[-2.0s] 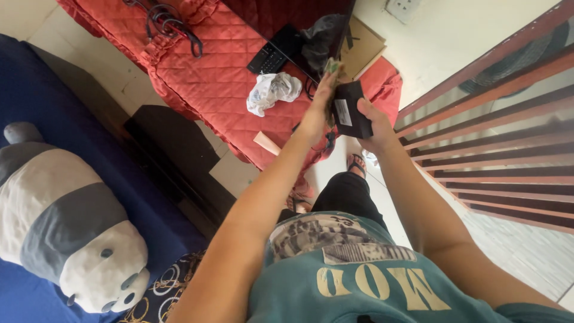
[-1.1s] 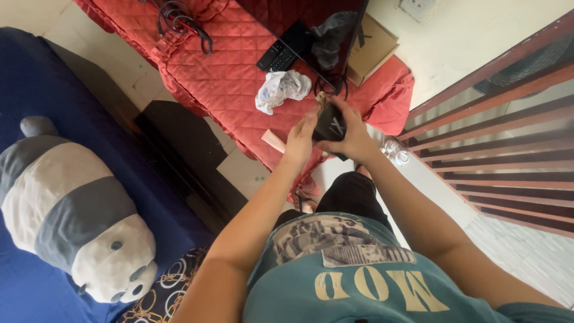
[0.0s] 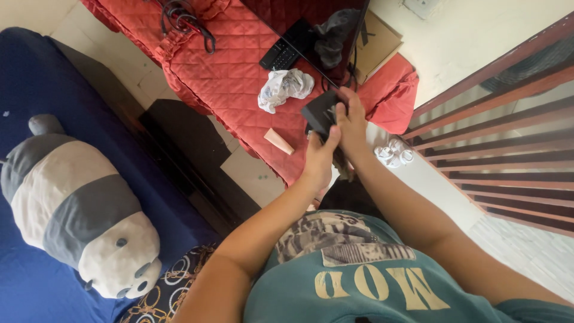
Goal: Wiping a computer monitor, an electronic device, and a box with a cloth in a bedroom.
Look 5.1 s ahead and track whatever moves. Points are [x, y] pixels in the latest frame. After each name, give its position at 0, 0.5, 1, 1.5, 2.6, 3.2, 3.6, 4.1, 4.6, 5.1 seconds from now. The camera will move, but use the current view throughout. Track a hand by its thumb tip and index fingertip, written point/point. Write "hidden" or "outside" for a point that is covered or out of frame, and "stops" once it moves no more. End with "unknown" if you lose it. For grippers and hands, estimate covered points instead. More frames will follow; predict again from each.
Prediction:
black TV box with X logo: [324, 113] [322, 117] [322, 120] [331, 112] [338, 92] [401, 75] [411, 44] [378, 54] [395, 49] [410, 34]
green patterned cloth: [341, 164] [339, 153] [355, 95] [311, 108] [348, 135] [433, 93] [414, 67] [477, 93] [455, 78] [431, 61]
small black power adapter: hidden hidden hidden hidden hidden [409, 113] [407, 85] [417, 89] [417, 48] [381, 56]
left hand: [334, 126]/[333, 116] [320, 120]/[321, 114] [308, 115]/[321, 111] [288, 115]/[322, 107] [319, 107]/[312, 99] [378, 103]/[371, 87] [393, 73]/[368, 57] [367, 60]/[346, 78] [371, 64]/[349, 76] [379, 56]/[378, 42]
right hand: [341, 104]/[344, 90] [354, 138]/[343, 141] [350, 131]/[361, 102] [318, 129]/[312, 107] [313, 127]/[313, 123] [409, 126]/[416, 102] [407, 97]/[408, 70] [427, 93]/[414, 76] [429, 54]/[419, 27] [428, 42]/[428, 20]

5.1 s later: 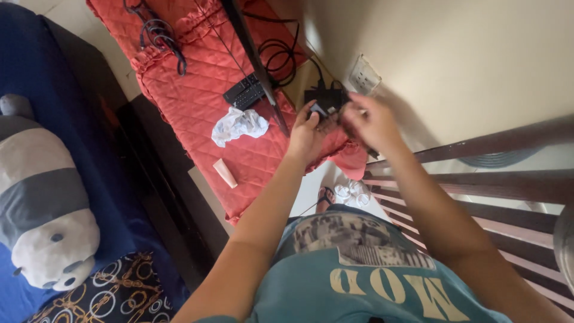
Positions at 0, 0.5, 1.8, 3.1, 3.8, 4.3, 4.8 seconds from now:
green patterned cloth: [352, 126] [316, 108] [353, 158] [359, 80] [345, 52] [333, 44] [333, 126]
small black power adapter: [317, 111] [321, 128] [328, 112] hidden [314, 108] stops
left hand: [315, 111]/[318, 99] [325, 131]/[326, 115] [319, 116]/[323, 90] [314, 108]/[302, 95] [323, 180]/[319, 158] [320, 182]/[321, 170] [338, 135]/[342, 126]
right hand: [349, 109]/[352, 90] [323, 112]/[316, 111] [346, 143]/[345, 143] [349, 102]/[357, 86] [351, 68]/[355, 57] [334, 58]/[338, 56] [346, 139]/[350, 127]

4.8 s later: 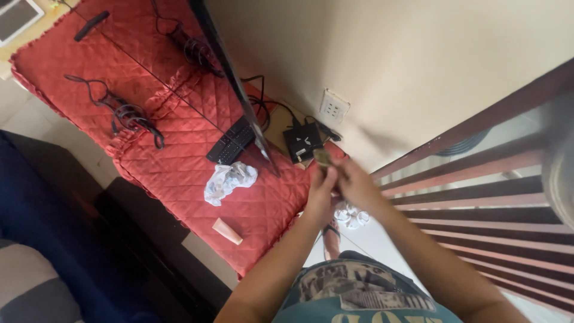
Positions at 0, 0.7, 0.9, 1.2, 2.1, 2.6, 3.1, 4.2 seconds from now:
green patterned cloth: [323, 161] [318, 97] [329, 120] [350, 139] [374, 155] [397, 157] [395, 155] [362, 145]
left hand: [330, 170]/[331, 160] [325, 116]/[323, 97] [322, 123]/[319, 105] [335, 130]/[332, 118] [376, 162]/[381, 147] [388, 150]/[374, 138] [383, 148]/[376, 134] [374, 161]/[379, 147]
right hand: [338, 172]/[338, 159] [369, 192]/[367, 185] [368, 192]/[367, 186] [371, 197]/[368, 192] [372, 198]/[372, 196] [376, 212]/[376, 206] [380, 216]/[380, 211] [370, 213]/[370, 209]

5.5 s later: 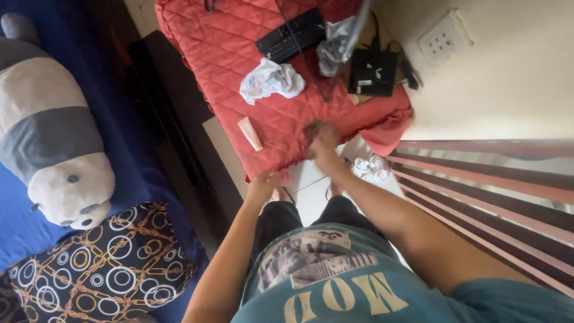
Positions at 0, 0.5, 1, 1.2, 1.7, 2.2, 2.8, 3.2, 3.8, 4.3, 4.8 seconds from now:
green patterned cloth: [315, 131] [274, 122] [255, 100] [209, 156] [217, 162] [212, 23] [128, 40] [176, 26] [237, 56] [243, 12] [243, 12]
peach cosmetic tube: [250, 134] [248, 130] [236, 131] [214, 117] [216, 128] [190, 108] [116, 109] [152, 106] [187, 75] [185, 77] [164, 78]
red and black hair iron with cord: [210, 4] [210, 4] [210, 4] [210, 4] [210, 4] [210, 4] [210, 4] [210, 4] [210, 4] outside [213, 56]
left hand: [274, 175]/[272, 173] [254, 140]/[249, 120] [241, 135]/[235, 125] [214, 113]/[211, 108] [208, 124]/[202, 113] [175, 106]/[179, 89] [102, 98]/[107, 87] [137, 91]/[145, 84] [179, 61]/[183, 54] [175, 63]/[180, 56] [157, 69]/[163, 61]
right hand: [320, 147]/[316, 145] [283, 138]/[278, 132] [264, 118]/[259, 116] [226, 146]/[224, 145] [231, 151]/[228, 150] [233, 24]/[241, 33] [175, 55]/[169, 49] [198, 55]/[200, 54] [249, 47]/[258, 41] [209, 20]/[218, 13] [226, 103]/[231, 83]

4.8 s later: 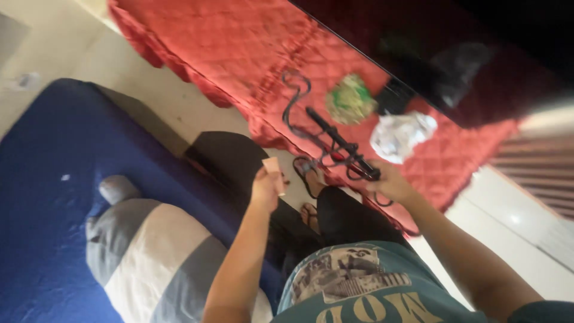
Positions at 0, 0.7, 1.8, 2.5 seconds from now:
peach cosmetic tube: [274, 175] [367, 169] outside hidden
red and black hair iron with cord: [341, 145] [410, 166] [485, 159] [485, 159]
left hand: [278, 173]/[278, 163] [366, 158]/[368, 157] [435, 146]/[429, 148] [424, 190]/[415, 186]
right hand: [367, 185]/[361, 163] [415, 177]/[419, 159] outside [452, 8]/[446, 11]

